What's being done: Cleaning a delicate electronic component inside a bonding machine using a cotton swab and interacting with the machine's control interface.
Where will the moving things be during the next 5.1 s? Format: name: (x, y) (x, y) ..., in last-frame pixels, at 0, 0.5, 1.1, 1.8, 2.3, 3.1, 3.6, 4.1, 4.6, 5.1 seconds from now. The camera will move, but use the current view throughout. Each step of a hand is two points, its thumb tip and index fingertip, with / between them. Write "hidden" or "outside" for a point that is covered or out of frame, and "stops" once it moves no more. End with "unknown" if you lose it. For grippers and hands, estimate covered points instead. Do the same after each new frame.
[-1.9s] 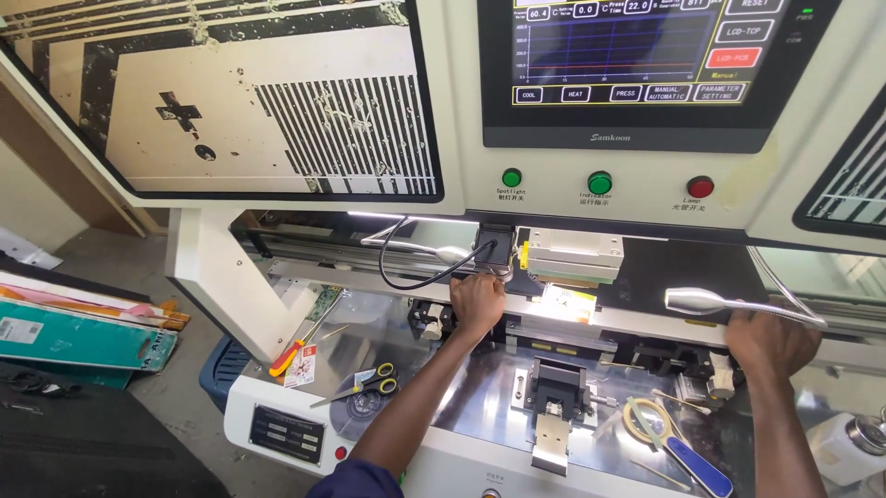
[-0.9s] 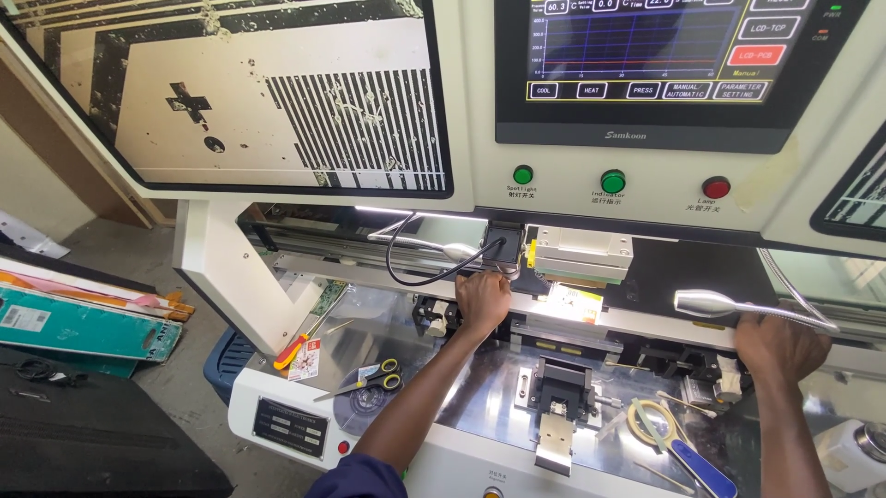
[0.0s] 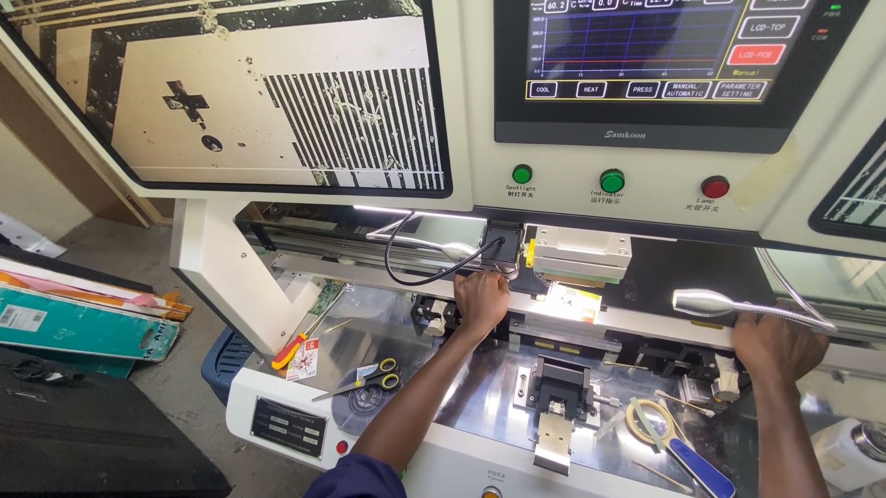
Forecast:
right hand: (750, 307)/(755, 320) (753, 305)/(754, 325) (752, 297)/(782, 307) (748, 302)/(778, 307) (745, 303)/(775, 307) (752, 308)/(759, 321) (749, 306)/(758, 321) (748, 305)/(767, 315) (749, 302)/(766, 306) (749, 302)/(773, 306)

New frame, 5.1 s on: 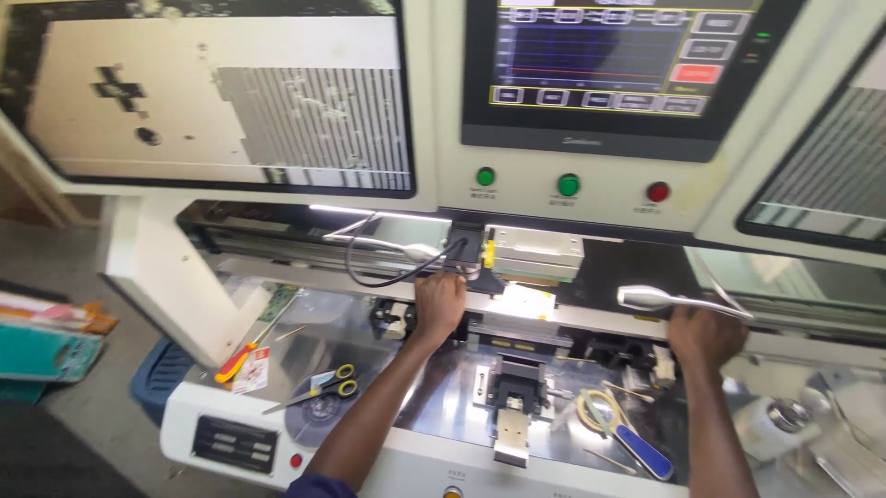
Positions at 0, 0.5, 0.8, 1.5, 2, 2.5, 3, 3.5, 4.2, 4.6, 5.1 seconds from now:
left hand: (460, 274)/(458, 294) (460, 280)/(458, 293) (458, 280)/(457, 293) (459, 281)/(457, 291) (461, 283)/(457, 292) (459, 279)/(457, 293) (461, 279)/(456, 295) (462, 279)/(456, 303) (463, 279)/(458, 299) (457, 279)/(457, 293) (451, 392)/(454, 389)
right hand: (685, 299)/(704, 301) (683, 299)/(710, 300) (685, 298)/(715, 297) (685, 299)/(709, 301) (680, 300)/(699, 306) (685, 304)/(702, 312) (686, 302)/(705, 311) (684, 303)/(701, 304) (683, 302)/(700, 304) (687, 301)/(702, 305) (664, 343)/(683, 314)

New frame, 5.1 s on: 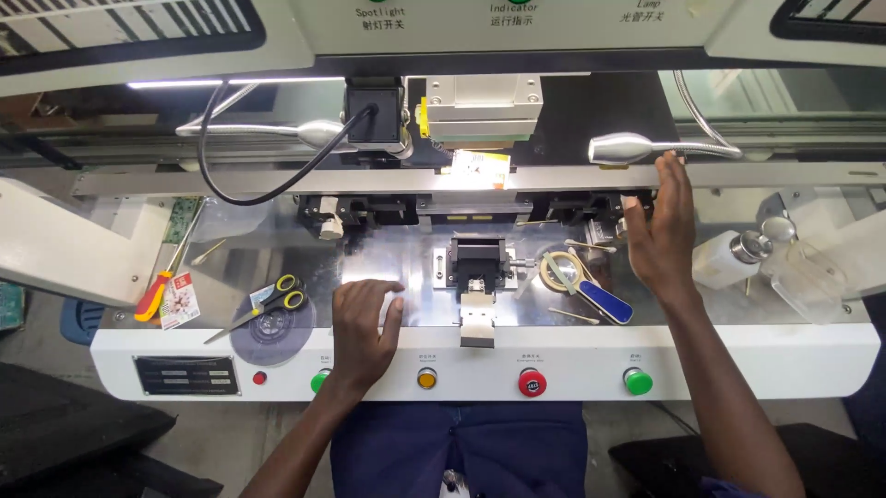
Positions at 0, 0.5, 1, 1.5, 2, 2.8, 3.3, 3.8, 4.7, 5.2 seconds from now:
small white, green and red printed card: (480, 167) (484, 168) (579, 224) (610, 267) stops
cotton swab: hidden hidden hidden hidden hidden hidden hidden (882, 231) (763, 248) (486, 175)
left hand: (400, 296)/(402, 290) (394, 318)/(404, 329) (399, 322)/(405, 328) (398, 326)/(402, 333) stops
right hand: (636, 198)/(660, 160) (516, 204)/(515, 193) (610, 226)/(607, 228) (823, 288)/(814, 281) (859, 254)/(857, 256) (810, 259)/(799, 261) (808, 247)/(806, 255) (860, 231)/(853, 238) (777, 266)/(769, 241) (500, 189)/(483, 178)

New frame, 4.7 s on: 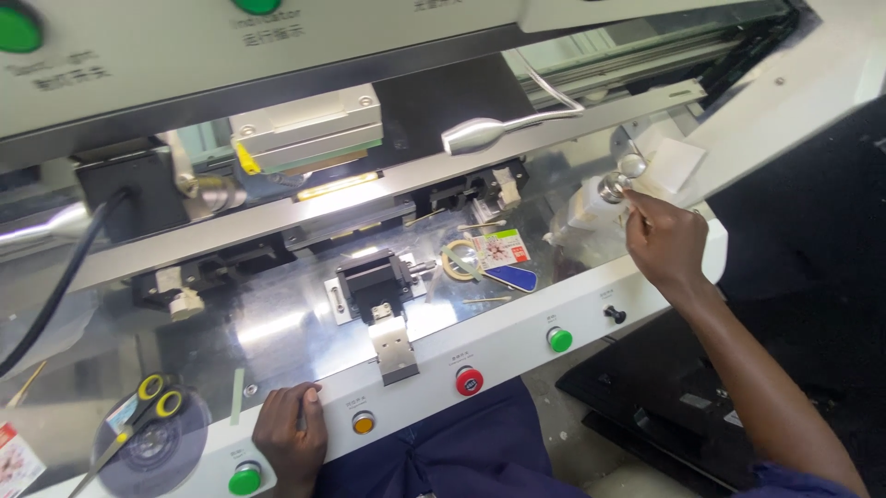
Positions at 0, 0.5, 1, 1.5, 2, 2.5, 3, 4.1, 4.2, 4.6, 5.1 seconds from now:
cotton swab: (622, 191) (346, 196) (319, 191) (321, 186) (352, 177) (329, 183) (322, 185) (364, 170) (360, 172) (318, 181) (363, 169)
right hand: (637, 205)/(625, 184) (367, 207)/(345, 200) (343, 197)/(322, 189) (365, 183)/(334, 181) (392, 175)/(355, 174) (377, 181)/(337, 179) (370, 184)/(333, 182) (373, 185)/(366, 161) (367, 189)/(362, 162) (333, 202)/(341, 195) (372, 185)/(367, 163)

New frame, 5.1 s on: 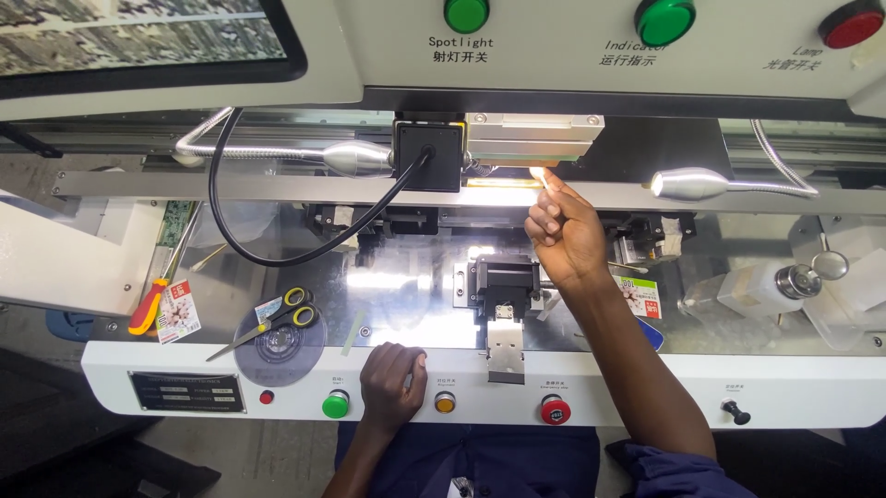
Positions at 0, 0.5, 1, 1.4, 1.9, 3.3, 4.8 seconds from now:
cotton swab: (540, 176) (516, 178) (533, 182) (503, 178) (516, 178) (527, 178) (803, 266)
right hand: (548, 194)/(541, 170) (532, 190)/(516, 180) (558, 189)/(536, 181) (536, 186)/(511, 179) (552, 187)/(521, 177) (560, 188)/(531, 179) (818, 284)/(804, 263)

